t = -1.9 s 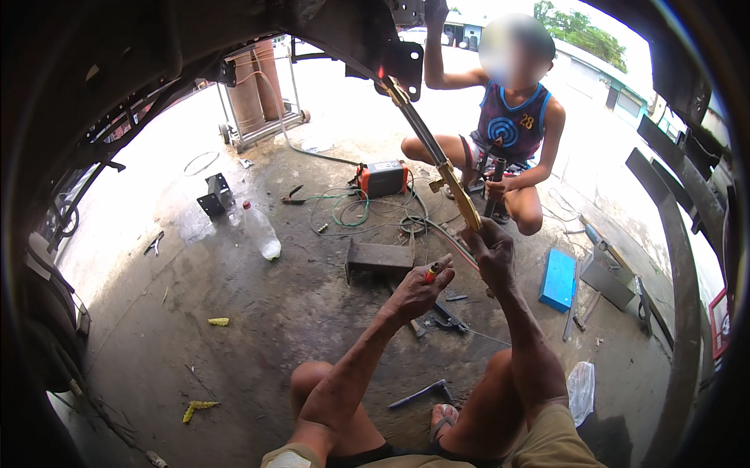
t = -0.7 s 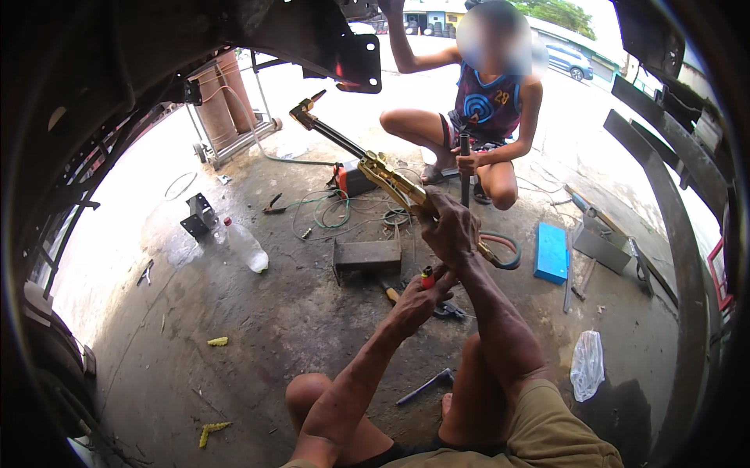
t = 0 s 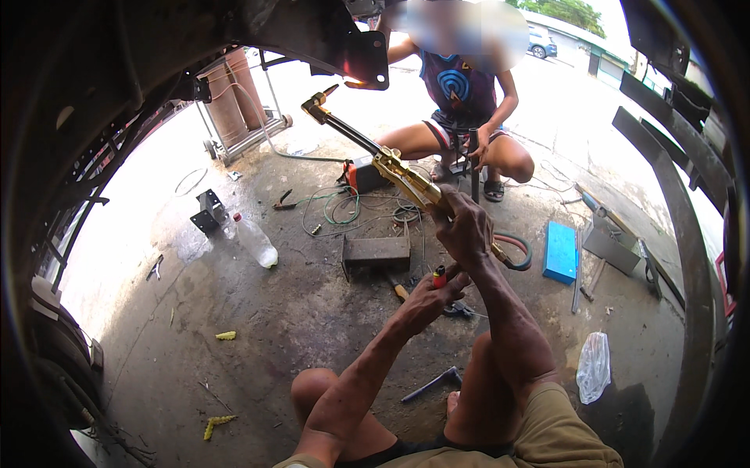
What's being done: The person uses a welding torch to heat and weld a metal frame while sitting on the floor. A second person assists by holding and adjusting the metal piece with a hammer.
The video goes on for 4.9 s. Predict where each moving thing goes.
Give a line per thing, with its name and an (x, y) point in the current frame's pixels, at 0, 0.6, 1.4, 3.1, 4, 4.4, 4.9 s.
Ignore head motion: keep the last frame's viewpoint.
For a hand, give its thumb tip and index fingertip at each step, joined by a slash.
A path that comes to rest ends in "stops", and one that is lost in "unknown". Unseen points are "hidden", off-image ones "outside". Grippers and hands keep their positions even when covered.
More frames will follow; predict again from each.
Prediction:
brass gas torch: (391, 165) (390, 169) (387, 172) (386, 178) (390, 175) (391, 200) (394, 182)
small red lighter: (438, 278) (436, 278) (436, 280) (437, 284) (438, 282) (458, 298) (443, 282)
left hand: (464, 273)/(469, 266) (465, 270)/(472, 267) (464, 272)/(472, 269) (465, 278)/(471, 272) (466, 281)/(473, 275) (480, 304)/(476, 303) (462, 286)/(458, 297)
right hand: (432, 210)/(441, 189) (428, 208)/(438, 198) (427, 210)/(437, 199) (427, 219)/(437, 205) (433, 218)/(441, 199) (436, 228)/(442, 215) (438, 221)/(443, 207)

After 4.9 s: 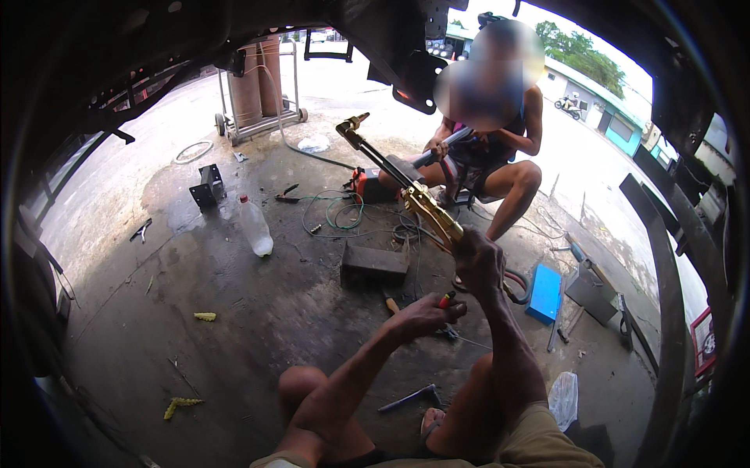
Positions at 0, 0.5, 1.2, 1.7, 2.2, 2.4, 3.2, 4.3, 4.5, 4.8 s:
brass gas torch: (420, 199) (440, 195) (435, 199) (429, 196) (425, 199) (425, 195) (420, 195) (423, 186) (422, 185) (421, 181)
left hand: (465, 306)/(456, 317) (471, 293)/(471, 302) (469, 291)/(462, 308) (463, 294)/(461, 299) (462, 295)/(461, 296) (461, 295)/(460, 295) (460, 301)/(461, 291) (464, 303)/(465, 292) stops
right hand: (453, 243)/(460, 231) (467, 242)/(474, 230) (463, 244)/(472, 232) (460, 242)/(468, 230) (458, 241)/(465, 228) (457, 240)/(466, 224) (450, 240)/(458, 226) (450, 234)/(459, 221) (450, 232)/(460, 216) (449, 228)/(460, 213)

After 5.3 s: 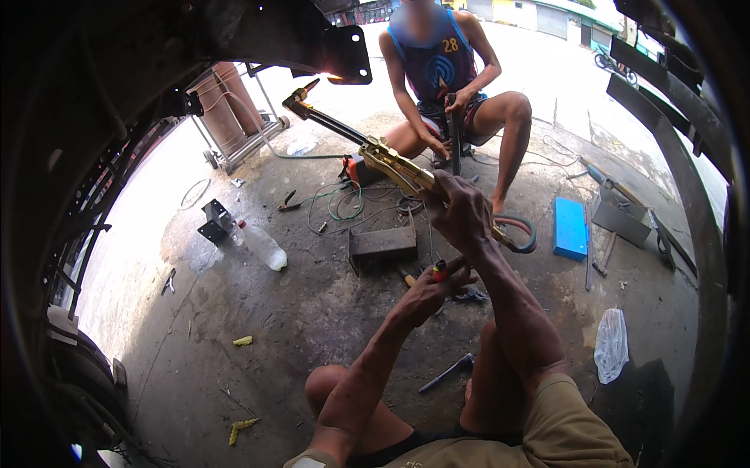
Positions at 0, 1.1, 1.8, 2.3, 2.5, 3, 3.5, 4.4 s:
small red lighter: (438, 271) (440, 272) (439, 273) (439, 272) (439, 272) (442, 273) (443, 275) (420, 321)
left hand: (465, 274)/(468, 258) (468, 271)/(472, 258) (466, 272)/(471, 259) (466, 271)/(473, 260) (465, 271)/(472, 260) (467, 276)/(471, 260) (471, 277)/(474, 262) (437, 326)/(438, 320)
right hand: (425, 195)/(435, 176) (429, 198)/(435, 179) (428, 197)/(435, 182) (428, 198)/(435, 184) (428, 198)/(435, 183) (431, 197)/(437, 181) (432, 200)/(440, 184) (443, 201)/(447, 182)

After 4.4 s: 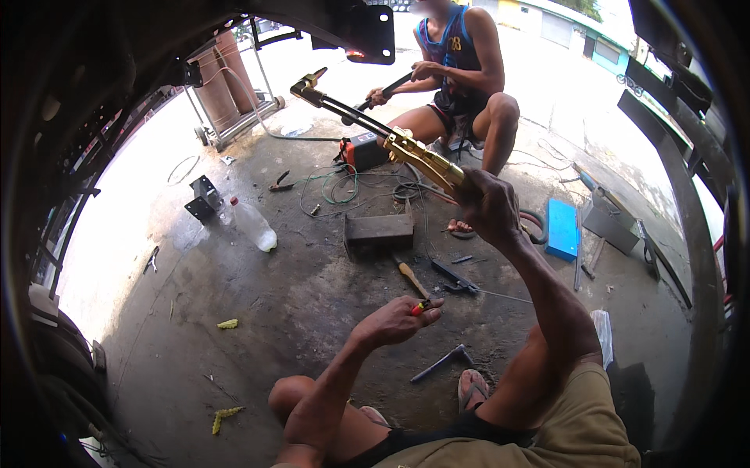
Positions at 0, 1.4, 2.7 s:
brass gas torch: (404, 144) (416, 126) (415, 92)
small red lighter: (420, 308) (361, 317) (373, 312)
left hand: (438, 313)/(437, 308) (360, 321)/(351, 321) (368, 315)/(361, 317)
right hand: (452, 188)/(457, 170) (451, 168)/(461, 159) (437, 146)/(431, 160)

